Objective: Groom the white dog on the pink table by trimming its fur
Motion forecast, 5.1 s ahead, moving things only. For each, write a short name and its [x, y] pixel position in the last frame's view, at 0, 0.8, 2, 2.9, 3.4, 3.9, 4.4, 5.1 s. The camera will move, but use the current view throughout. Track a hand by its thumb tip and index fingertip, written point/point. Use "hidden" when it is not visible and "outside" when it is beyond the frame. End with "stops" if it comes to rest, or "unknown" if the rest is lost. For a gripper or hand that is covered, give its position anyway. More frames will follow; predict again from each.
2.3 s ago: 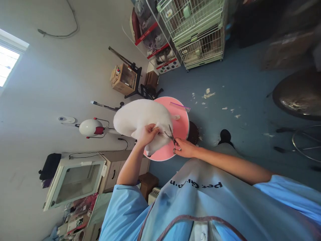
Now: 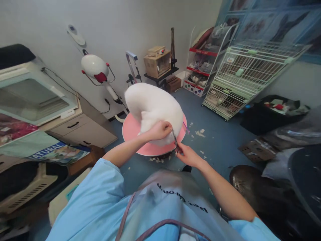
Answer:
metal grooming scissors: [176, 142] [196, 143] hidden [227, 130] [177, 136] [208, 140] [196, 129] [192, 141]
purple-handled metal comb: [186, 127] [186, 127] hidden [217, 102] [170, 114] [193, 128] [181, 127] [182, 140]
fluffy white dog: [154, 110] [161, 110] [161, 110] [168, 106] [163, 107] [163, 107] [163, 107] [163, 103]
left hand: [169, 129]/[169, 133] [192, 151]/[191, 156] [175, 143]/[175, 141] [200, 122]/[197, 122] [177, 151]/[179, 151] [178, 150]/[179, 149] [180, 132]/[176, 132] [183, 118]/[184, 124]
right hand: [178, 154]/[175, 151] [205, 152]/[199, 143] [188, 130]/[188, 132] [213, 122]/[211, 119] [180, 135]/[176, 134] [204, 127]/[199, 128] [193, 119]/[191, 121] unknown

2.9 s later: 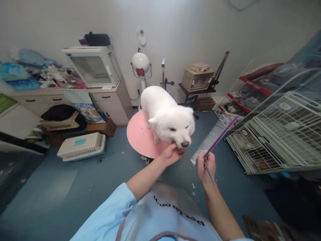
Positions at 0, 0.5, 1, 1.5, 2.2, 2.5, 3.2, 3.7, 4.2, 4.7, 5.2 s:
metal grooming scissors: [209, 173] [155, 145] [186, 170] [185, 153] [177, 164] [175, 167] [180, 144] [183, 142] [184, 144] [185, 150] [187, 150]
purple-handled metal comb: [215, 138] [162, 123] [180, 150] [172, 143] [169, 156] [169, 160] [174, 132] [181, 134] stops
fluffy white dog: [167, 116] [164, 115] [164, 115] [164, 115] [164, 111] [156, 115] [135, 127] [138, 123] [139, 118] [141, 117] [143, 115]
left hand: [181, 146]/[181, 144] [155, 161]/[156, 163] [158, 162]/[159, 162] [160, 143]/[157, 142] [166, 132]/[164, 138] [156, 145]/[156, 145] [177, 143]/[177, 145] [182, 147]/[178, 144] [185, 150]/[182, 146] [187, 150]/[185, 147] [188, 149]/[187, 145]
right hand: [199, 155]/[199, 151] [158, 146]/[157, 143] [190, 156]/[184, 153] [188, 142]/[185, 143] unknown

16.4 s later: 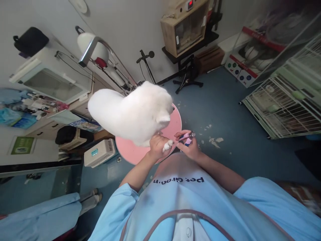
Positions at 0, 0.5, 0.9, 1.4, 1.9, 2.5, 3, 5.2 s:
pink and blue nail clippers: [185, 139] [175, 145] [175, 145] [177, 145] [176, 147] [176, 149] [175, 148] [159, 139]
fluffy white dog: [133, 114] [130, 113] [129, 113] [128, 112] [129, 113] [129, 115] [129, 116] [119, 120]
left hand: [172, 144]/[170, 143] [166, 144]/[166, 144] [168, 144]/[167, 144] [171, 147]/[168, 146] [172, 148]/[170, 145] [172, 147]/[170, 144] [173, 148]/[169, 145] [145, 148]/[145, 148]
right hand: [175, 143]/[178, 136] [171, 143]/[170, 137] [173, 143]/[171, 139] [176, 143]/[172, 137] [176, 144]/[172, 138] [177, 148]/[174, 138] [177, 148]/[173, 140] [155, 144]/[156, 141]

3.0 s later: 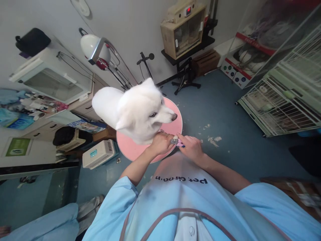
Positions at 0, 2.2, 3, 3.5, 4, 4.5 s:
pink and blue nail clippers: [178, 143] [162, 135] [155, 141] [155, 139] [155, 143] [153, 143]
fluffy white dog: [133, 112] [123, 117] [125, 115] stops
left hand: [176, 142]/[172, 140] [148, 144]/[148, 145] [147, 143]/[148, 146] [145, 141]/[147, 144] stops
right hand: [180, 142]/[176, 134] [158, 140]/[158, 137] [149, 144]/[151, 140] [152, 143]/[151, 139] [156, 146]/[156, 146] [155, 144]/[156, 146]

